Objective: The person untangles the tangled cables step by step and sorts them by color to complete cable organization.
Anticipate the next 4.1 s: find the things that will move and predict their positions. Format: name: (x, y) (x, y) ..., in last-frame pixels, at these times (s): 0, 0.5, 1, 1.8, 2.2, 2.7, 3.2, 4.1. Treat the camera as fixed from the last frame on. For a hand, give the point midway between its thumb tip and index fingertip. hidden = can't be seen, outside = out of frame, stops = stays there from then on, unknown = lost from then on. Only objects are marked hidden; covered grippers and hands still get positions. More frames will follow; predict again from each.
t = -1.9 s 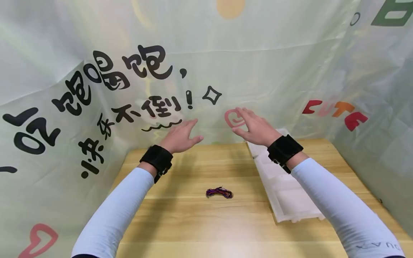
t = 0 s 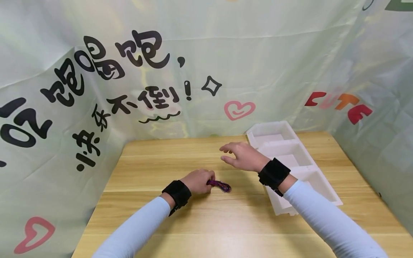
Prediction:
tangled bundle of colored cables: (219, 185) (217, 168) (216, 154) (214, 147) (218, 150) (217, 153) (209, 155) (213, 160)
thin purple cable: hidden hidden hidden hidden hidden (225, 155) (223, 143) hidden
left hand: (216, 186) (219, 169) (218, 151) (223, 148) (224, 154) (222, 157) (213, 161) (215, 165)
right hand: (224, 155) (224, 165) (225, 164) (224, 160) (227, 150) (233, 156) (235, 149) (228, 168)

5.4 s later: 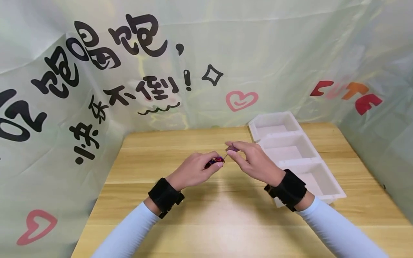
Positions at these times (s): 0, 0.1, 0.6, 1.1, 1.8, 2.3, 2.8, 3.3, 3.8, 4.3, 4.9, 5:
tangled bundle of colored cables: (215, 161) (216, 163) (219, 156) (199, 169) (205, 164) (207, 168) (210, 168) (212, 168) (212, 166) (214, 168) (213, 169) (210, 168)
thin purple cable: (230, 149) (230, 150) (228, 153) (264, 145) (269, 150) (273, 157) stops
left hand: (225, 165) (226, 167) (228, 160) (207, 163) (217, 167) (221, 171) (222, 173) (224, 173) (223, 171) (221, 174) (218, 177) (215, 176)
right hand: (230, 151) (229, 153) (234, 145) (286, 114) (268, 133) (275, 139) (266, 137) (229, 165) (223, 167) (230, 169) (238, 172) (240, 171)

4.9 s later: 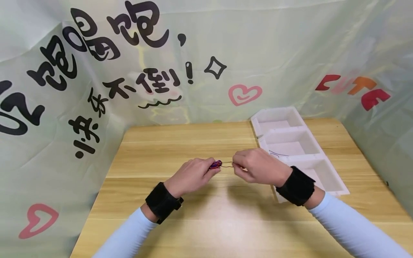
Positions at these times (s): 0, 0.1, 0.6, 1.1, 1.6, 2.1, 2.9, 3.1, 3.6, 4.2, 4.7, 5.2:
tangled bundle of colored cables: (216, 165) (213, 164) (219, 164) (189, 155) (200, 160) (198, 161) (191, 164) (192, 165) (196, 164) (199, 162) (208, 162) (211, 164)
thin black cable: (227, 164) (229, 163) (237, 152) (246, 140) (256, 130) (292, 109) (272, 122) (271, 120) (277, 117) (272, 118) stops
left hand: (220, 173) (218, 172) (221, 170) (201, 161) (209, 165) (207, 167) (201, 170) (203, 170) (207, 169) (212, 167) (219, 168) (220, 170)
right hand: (242, 168) (243, 167) (233, 169) (262, 149) (280, 129) (315, 111) (286, 123) (286, 125) (293, 106) (270, 111) (231, 157) (223, 165)

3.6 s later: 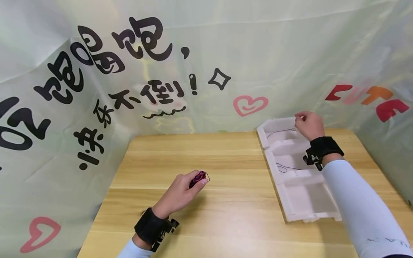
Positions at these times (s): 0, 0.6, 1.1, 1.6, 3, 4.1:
tangled bundle of colored cables: (199, 178) (201, 176) (210, 177) (213, 178) (209, 175) (219, 181)
thin black cable: (283, 130) (270, 142) stops
thin black cable: hidden hidden hidden hidden (217, 180) (209, 167)
left hand: (210, 183) (214, 181) (222, 182) (223, 185) (213, 182) (224, 186)
right hand: (300, 116) (276, 123) (234, 172) (226, 181) (233, 181) (213, 171)

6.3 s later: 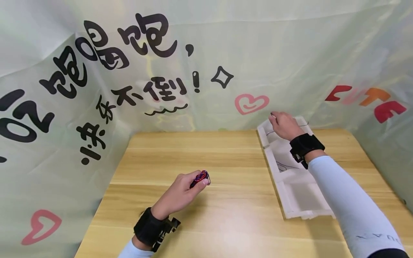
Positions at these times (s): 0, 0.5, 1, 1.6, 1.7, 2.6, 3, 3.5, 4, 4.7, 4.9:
tangled bundle of colored cables: (201, 178) (203, 179) (206, 179) (209, 174) (209, 173) (200, 164) (193, 159) (218, 177) (210, 187) stops
thin purple cable: hidden hidden hidden (219, 173) (220, 172) (224, 165) (216, 168) (235, 168) (261, 159) (290, 150) (294, 156)
left hand: (211, 185) (213, 186) (218, 185) (220, 181) (219, 182) (209, 173) (209, 166) (229, 186) (219, 198) stops
right hand: (275, 115) (275, 124) (268, 123) (228, 174) (225, 182) (238, 149) (224, 176) (238, 153) unknown

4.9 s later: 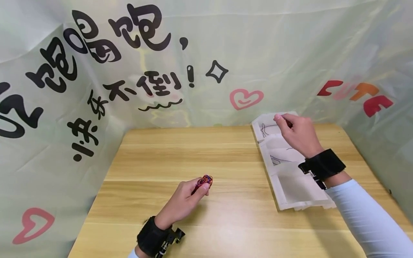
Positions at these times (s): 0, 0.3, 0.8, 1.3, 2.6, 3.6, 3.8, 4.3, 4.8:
tangled bundle of colored cables: (204, 181) (202, 182) (203, 183) (205, 182) hidden (192, 165) (202, 172) (217, 181) (208, 190)
thin purple cable: (288, 149) (294, 146) (304, 142) stops
thin red cable: hidden hidden hidden hidden hidden (221, 163) (229, 160) (229, 177) hidden
right hand: (281, 120) (278, 137) (273, 138) (263, 142) unknown

